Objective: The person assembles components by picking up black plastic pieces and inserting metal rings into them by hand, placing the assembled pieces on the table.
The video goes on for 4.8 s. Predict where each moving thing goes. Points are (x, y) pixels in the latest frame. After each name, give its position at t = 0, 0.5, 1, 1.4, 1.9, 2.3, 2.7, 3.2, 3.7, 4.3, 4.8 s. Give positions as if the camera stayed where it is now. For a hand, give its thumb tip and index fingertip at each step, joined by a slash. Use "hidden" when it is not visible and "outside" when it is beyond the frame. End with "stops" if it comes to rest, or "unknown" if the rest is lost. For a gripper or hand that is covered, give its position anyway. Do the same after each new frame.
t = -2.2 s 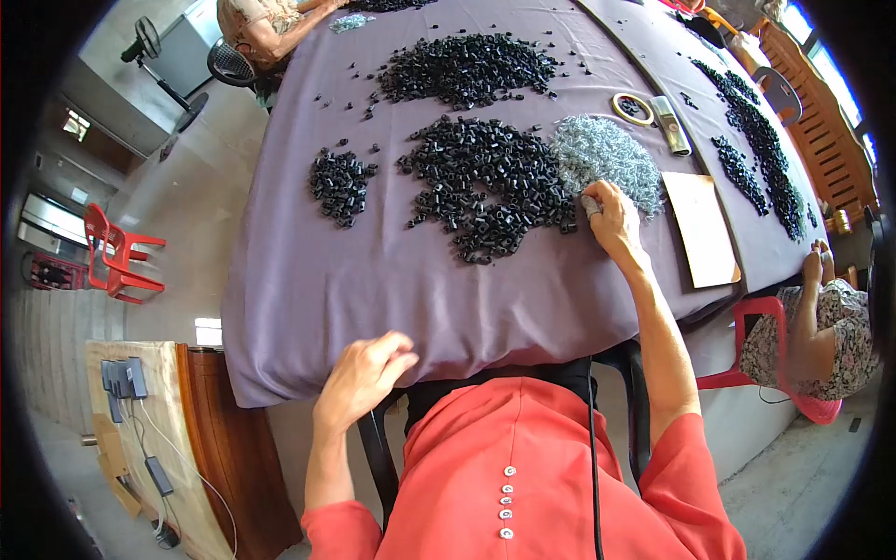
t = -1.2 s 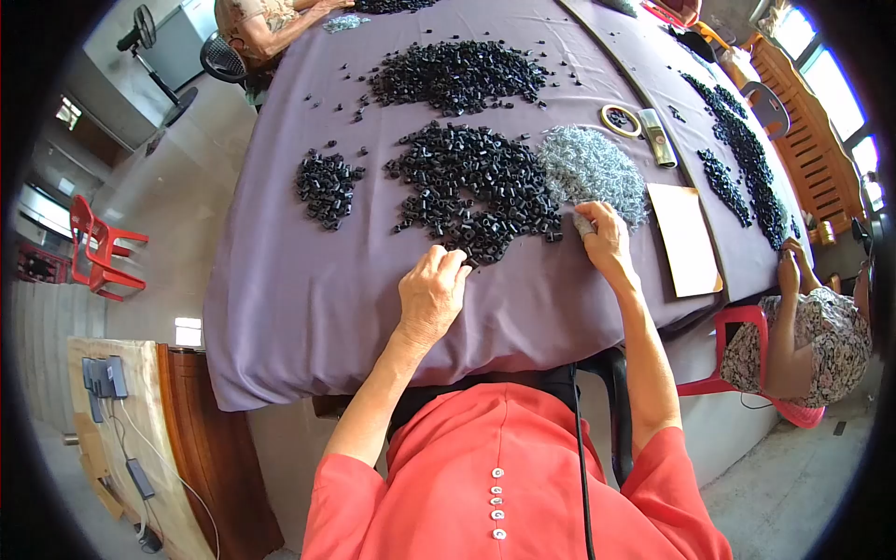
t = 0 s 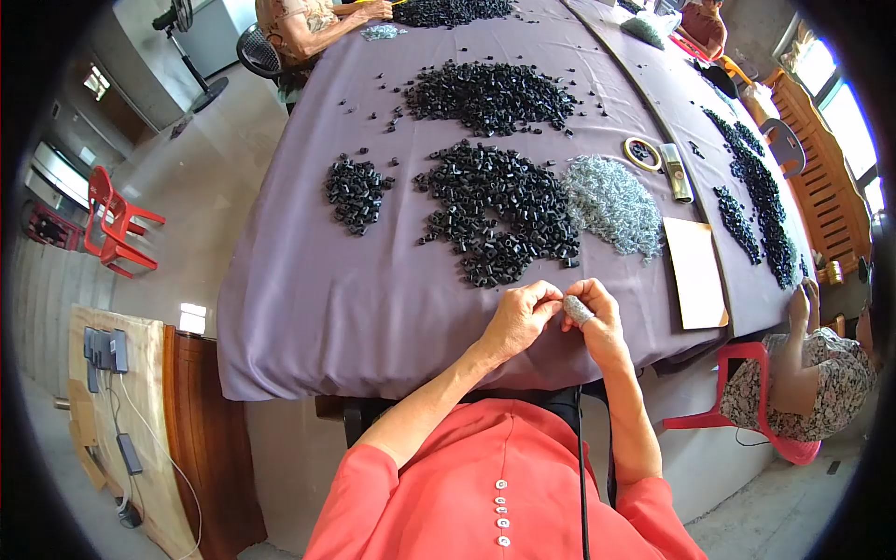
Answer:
left hand: (559, 304)/(560, 301) (552, 292)/(550, 296) (568, 277)/(564, 285) (533, 268)/(534, 264) (486, 296)/(482, 292) (529, 311)/(530, 305) (525, 307)/(525, 317) (480, 256)/(479, 250) (468, 285)/(476, 282) (455, 277)/(455, 269) (497, 285)/(490, 277)
right hand: (568, 299)/(570, 298) (564, 301)/(569, 292) (597, 275)/(596, 268) (602, 288)/(601, 278) (566, 288)/(571, 275) (539, 305)/(542, 294) (534, 320)/(532, 309) (537, 312)/(535, 307) (534, 316)/(532, 308) (534, 320)/(531, 308) (534, 324)/(530, 308)

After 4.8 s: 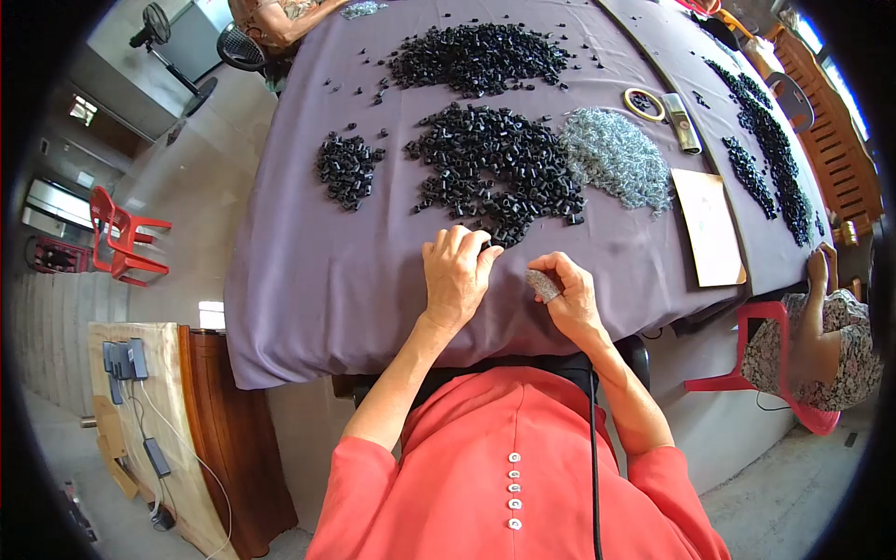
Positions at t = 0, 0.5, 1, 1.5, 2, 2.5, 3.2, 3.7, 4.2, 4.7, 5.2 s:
small black plastic piece: hidden (520, 273) (523, 273) (524, 269) (505, 279) (449, 253) (448, 253) (492, 275) stops
small metal ring: hidden (527, 270) (527, 271) (526, 272) (508, 279) hidden hidden hidden hidden hidden hidden
left hand: (495, 247)/(487, 240) (518, 276)/(521, 263) (520, 275)/(525, 260) (517, 266)/(517, 264) (502, 280)/(505, 278) (440, 253)/(442, 249) (438, 254)/(439, 249) (488, 277)/(489, 276) stops
right hand: (539, 286)/(533, 269) (544, 281)/(534, 264) (543, 282)/(533, 267) (534, 286)/(534, 272) (508, 286)/(516, 282) (468, 220)/(461, 216) (467, 235)/(457, 215) (501, 276)/(492, 270) (506, 273)/(498, 269) (501, 280)/(497, 273) (502, 282)/(499, 278)

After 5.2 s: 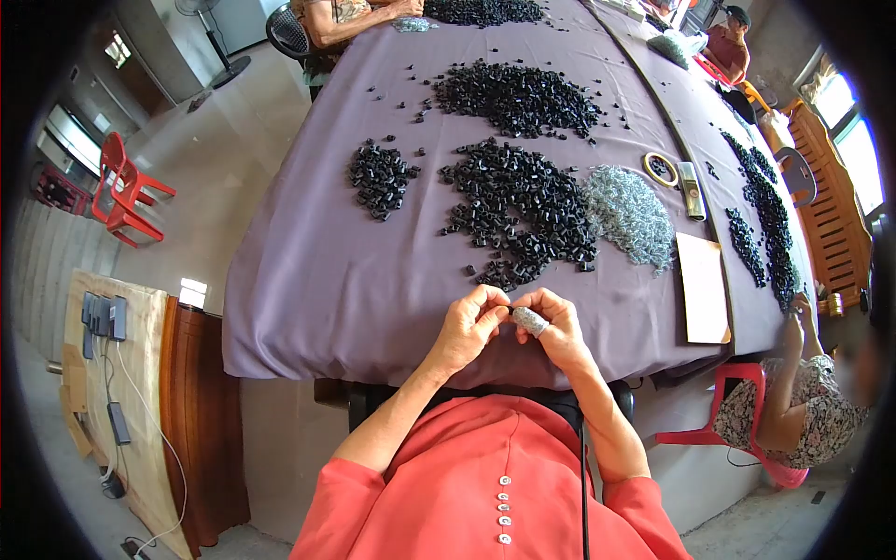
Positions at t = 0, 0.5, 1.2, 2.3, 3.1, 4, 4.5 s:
left hand: (505, 307)/(506, 305) (508, 313)/(507, 311) (511, 325)/(507, 324) (511, 321)/(510, 325) (506, 310)/(509, 313) (515, 321)/(512, 322) (508, 309)/(507, 310)
right hand: (518, 313)/(516, 310) (519, 315)/(518, 312) (515, 327)/(524, 325) (512, 330)/(526, 328) (515, 319)/(526, 319) (514, 324)/(529, 325) (518, 314)/(522, 314)

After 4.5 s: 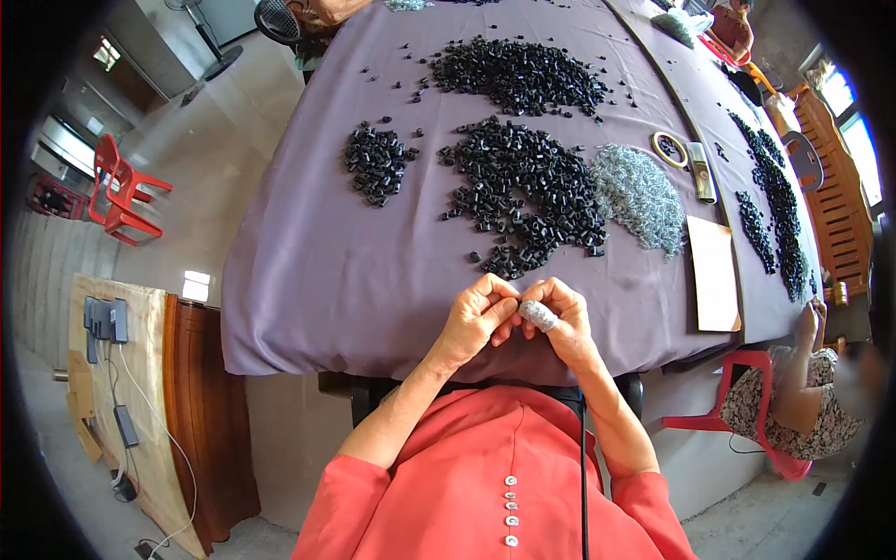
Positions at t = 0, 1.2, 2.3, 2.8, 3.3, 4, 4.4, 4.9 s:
small black plastic piece: (518, 298) hidden hidden hidden hidden (397, 275) stops
small black plastic piece: (521, 300) hidden hidden hidden hidden (404, 279) stops
small black plastic piece: hidden hidden hidden hidden hidden (490, 267) (498, 283) (496, 285)
left hand: (514, 298)/(514, 300) (520, 312)/(515, 312) (483, 289)/(475, 292) (416, 264)/(401, 266) (464, 260)/(464, 249) (488, 273)/(491, 262) (500, 288)/(501, 274) (491, 279)/(492, 273)
right hand: (525, 305)/(530, 304) (514, 320)/(530, 313) (557, 304)/(561, 287) (613, 244)/(611, 232) (622, 260)/(624, 249) (610, 285)/(605, 274) stops

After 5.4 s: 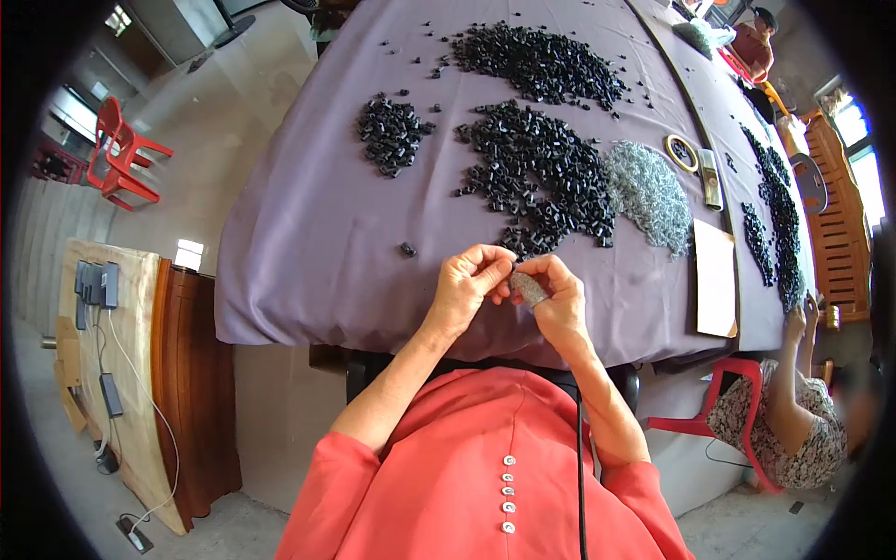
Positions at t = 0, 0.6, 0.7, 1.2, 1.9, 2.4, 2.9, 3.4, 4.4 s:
small black plastic piece: (514, 266) (522, 276) (519, 273) (507, 261) (500, 253) (500, 253) (501, 254) (502, 254) (517, 265)
left hand: (507, 261)/(512, 259) (515, 274)/(521, 274) (519, 277)/(527, 279) (497, 253)/(506, 252) (486, 246)/(496, 244) (489, 247)/(498, 246) unknown
right hand: (522, 286)/(520, 273) (517, 288)/(527, 283) (522, 288)/(533, 285) (531, 291)/(530, 279) (541, 226)/(535, 216) (519, 211)/(523, 206) (526, 220)/(523, 211) (498, 199)/(489, 189) (525, 263)/(523, 259)

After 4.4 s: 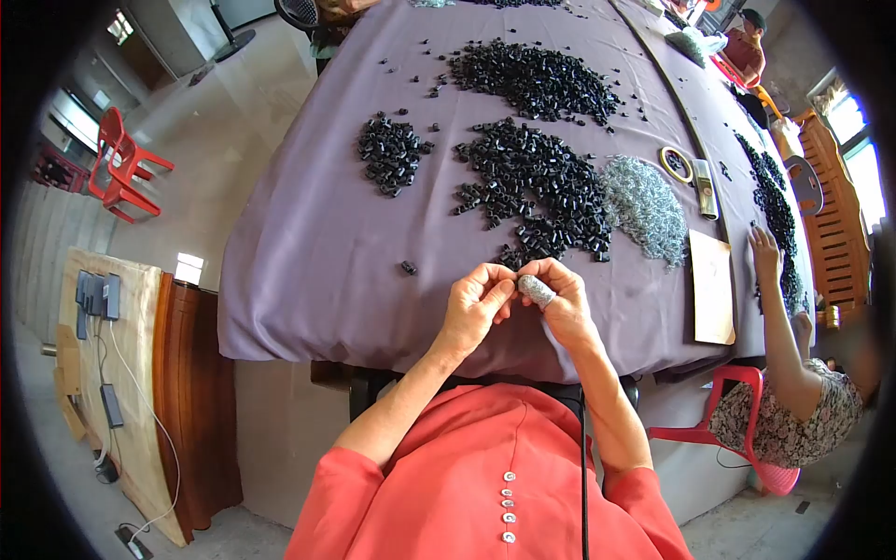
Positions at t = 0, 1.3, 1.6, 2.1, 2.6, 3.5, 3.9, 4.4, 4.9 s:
small black plastic piece: (515, 281) (519, 292) (520, 291) hidden hidden (519, 291) (524, 298) (530, 306) (529, 306)
left hand: (509, 280)/(513, 280) (514, 290)/(518, 289) (514, 290)/(519, 291) (522, 296)/(521, 300) (522, 298)/(521, 304) (514, 279)/(516, 280) (523, 291)/(517, 281) (528, 295)/(527, 295) (527, 295)/(526, 295)
right hand: (523, 280)/(521, 276) (525, 297)/(530, 294) (524, 298)/(529, 295) (528, 306)/(536, 304) (524, 307)/(535, 303) (514, 304)/(514, 289) (513, 308)/(516, 295) (622, 260)/(622, 243) (629, 257)/(629, 243)

